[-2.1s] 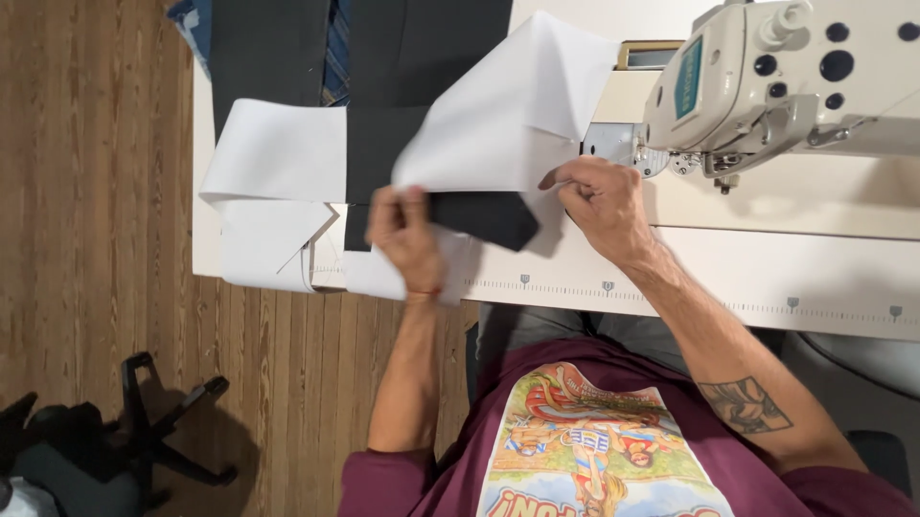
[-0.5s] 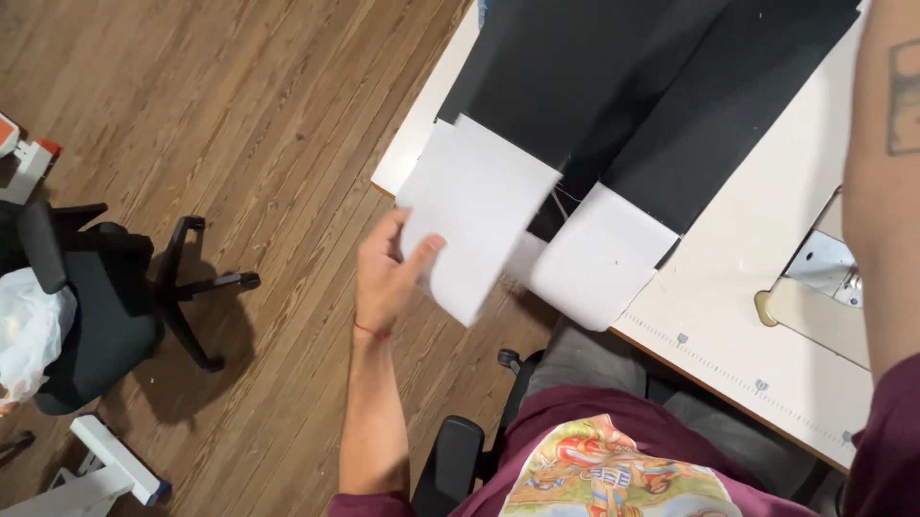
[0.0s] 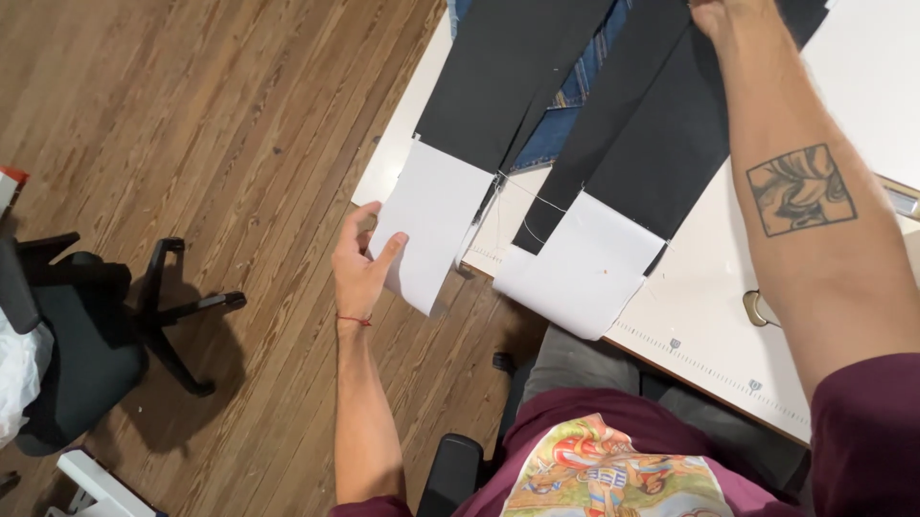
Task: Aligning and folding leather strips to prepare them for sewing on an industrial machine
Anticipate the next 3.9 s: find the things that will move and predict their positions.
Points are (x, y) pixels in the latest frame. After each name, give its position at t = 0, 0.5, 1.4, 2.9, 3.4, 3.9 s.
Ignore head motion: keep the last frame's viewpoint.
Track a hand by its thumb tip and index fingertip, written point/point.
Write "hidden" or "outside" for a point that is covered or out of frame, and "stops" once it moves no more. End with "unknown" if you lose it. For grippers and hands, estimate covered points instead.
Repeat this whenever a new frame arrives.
black leather strip with white ends: (503, 60) (539, 82) stops
black leather strip with white ends: (687, 101) (687, 101) (675, 160) (656, 250) (633, 241) (626, 245)
left hand: (403, 236)/(376, 207) (519, 249)/(502, 230) (565, 310)/(552, 318) (564, 142)/(575, 122) (781, 358)/(822, 367) (770, 369)/(768, 371)

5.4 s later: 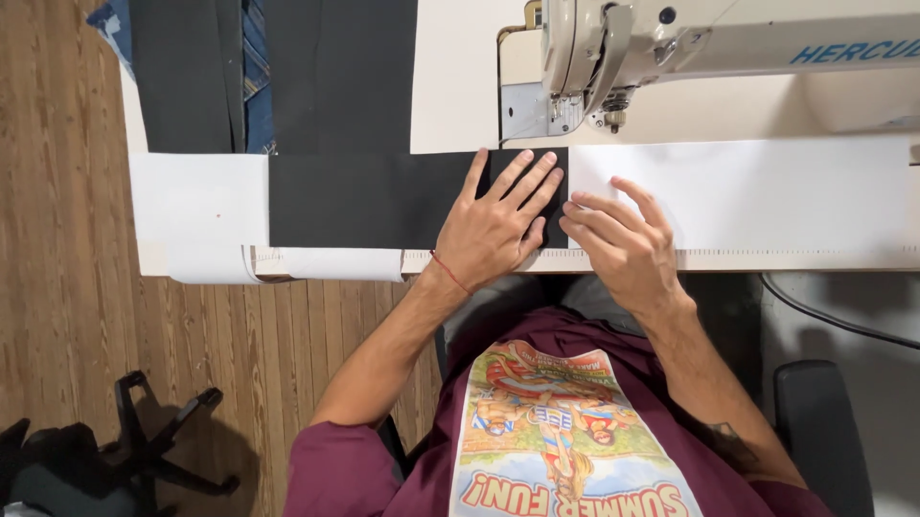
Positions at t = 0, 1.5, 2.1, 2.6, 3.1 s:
left hand: (544, 219)/(564, 171) (554, 152)/(549, 128) (517, 93)/(524, 93) (444, 48)/(457, 21) (569, 214)/(566, 141)
right hand: (566, 221)/(562, 225) (575, 219)/(565, 171) (581, 214)/(567, 173) (579, 216)/(567, 174) (557, 205)/(572, 143)

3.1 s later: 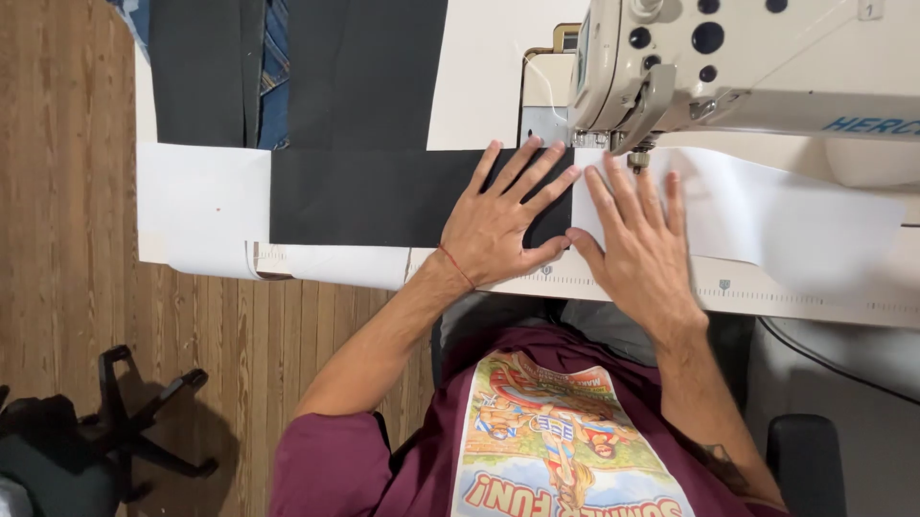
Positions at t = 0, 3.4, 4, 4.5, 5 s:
left hand: (577, 238)/(581, 165) (585, 212)/(582, 155) stops

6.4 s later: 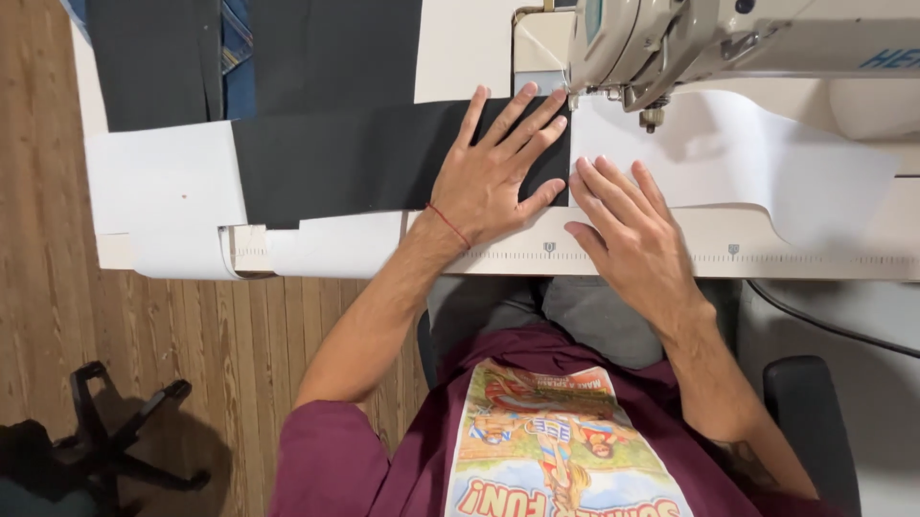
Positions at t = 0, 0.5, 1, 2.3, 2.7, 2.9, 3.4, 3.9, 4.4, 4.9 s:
black leather strip with white ends: (402, 158) (403, 158) (402, 147) (399, 115) (397, 107) (395, 101) (400, 76) (396, 61) (400, 59) (399, 54)
left hand: (567, 186)/(565, 122) (567, 189)/(564, 120) (567, 170)/(565, 101) (568, 144)/(569, 73) (567, 135)/(568, 67) (570, 129)/(567, 63) (568, 108)/(562, 44) (563, 91)/(559, 28) stops
right hand: (569, 224)/(571, 182) (563, 221)/(571, 182) (570, 209)/(575, 182) (571, 188)/(573, 151) (575, 185)/(587, 145) (577, 180)/(589, 136) (588, 173)/(602, 121) (858, 163)/outside (864, 164)/(916, 147) (866, 167)/outside

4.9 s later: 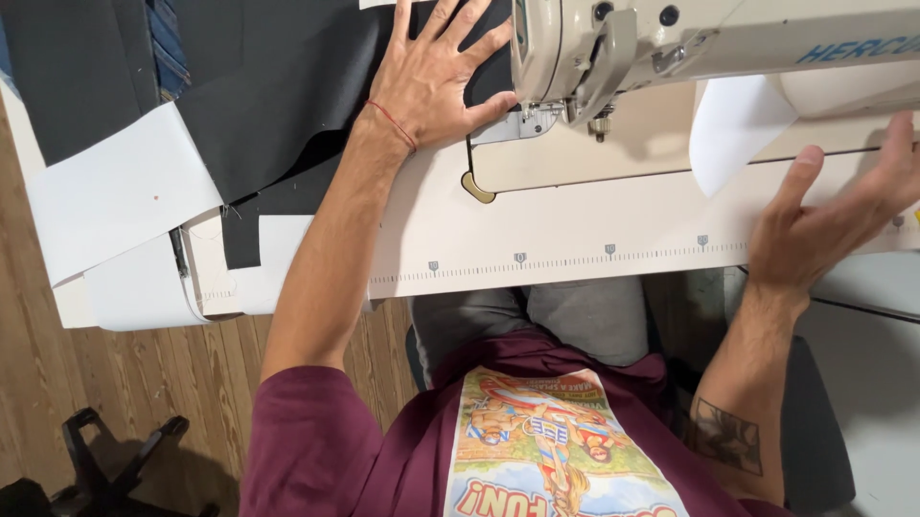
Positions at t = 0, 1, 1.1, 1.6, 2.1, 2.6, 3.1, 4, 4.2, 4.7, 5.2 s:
black leather strip with white ends: (345, 75) (342, 100) (334, 98) (298, 194) (291, 197) (324, 187) (322, 209) outside outside (363, 202) (371, 191)
left hand: (520, 96)/(511, 27) (510, 5)/outside outside (315, 89)/(319, 98) (309, 166)/(313, 169) (355, 184)/(356, 183) (262, 189)/(266, 186) outside outside (110, 190)/(98, 236) (529, 242)/(542, 199)
right hand: (824, 148)/(902, 121) (808, 175)/(829, 169) (811, 174)/(830, 168) (707, 206)/(706, 206) (423, 146)/(432, 160) (449, 151)/(447, 163) (435, 143)/(409, 110) (232, 218)/(219, 162) (337, 211)/(352, 175) (557, 211)/(586, 166) (563, 203)/(586, 150)

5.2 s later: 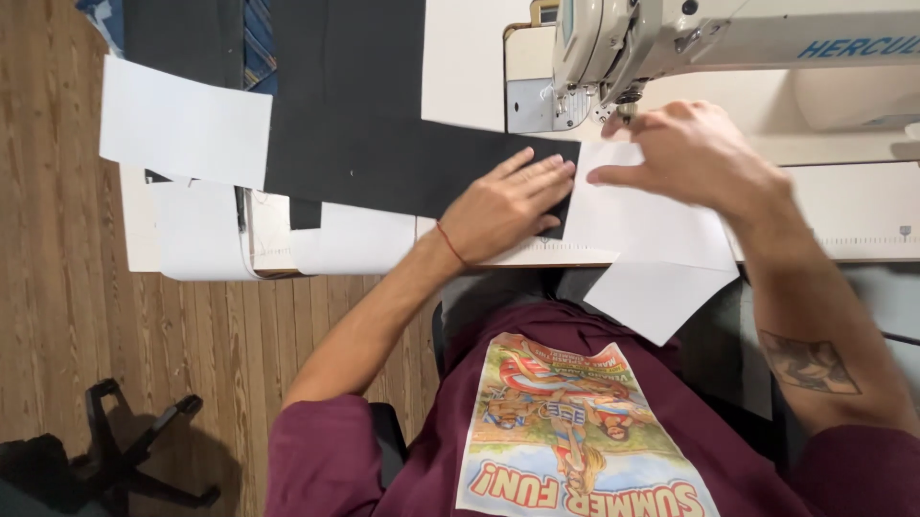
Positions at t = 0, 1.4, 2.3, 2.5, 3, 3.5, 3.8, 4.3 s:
black leather strip with white ends: (420, 167) (444, 192) (439, 191) (434, 189) (431, 186) (423, 178) (421, 173) (423, 168)
left hand: (558, 223)/(573, 183) (587, 222)/(594, 168) (578, 218)/(594, 171) (574, 220)/(585, 161) (566, 210)/(577, 147) (549, 161)/(549, 110) (535, 140)/(550, 118) (541, 145)/(550, 108)
right hand: (592, 185)/(615, 143) (597, 200)/(594, 189) (593, 214)/(590, 196) (576, 197)/(576, 150) (574, 193)/(572, 140) (565, 183)/(565, 129) stops

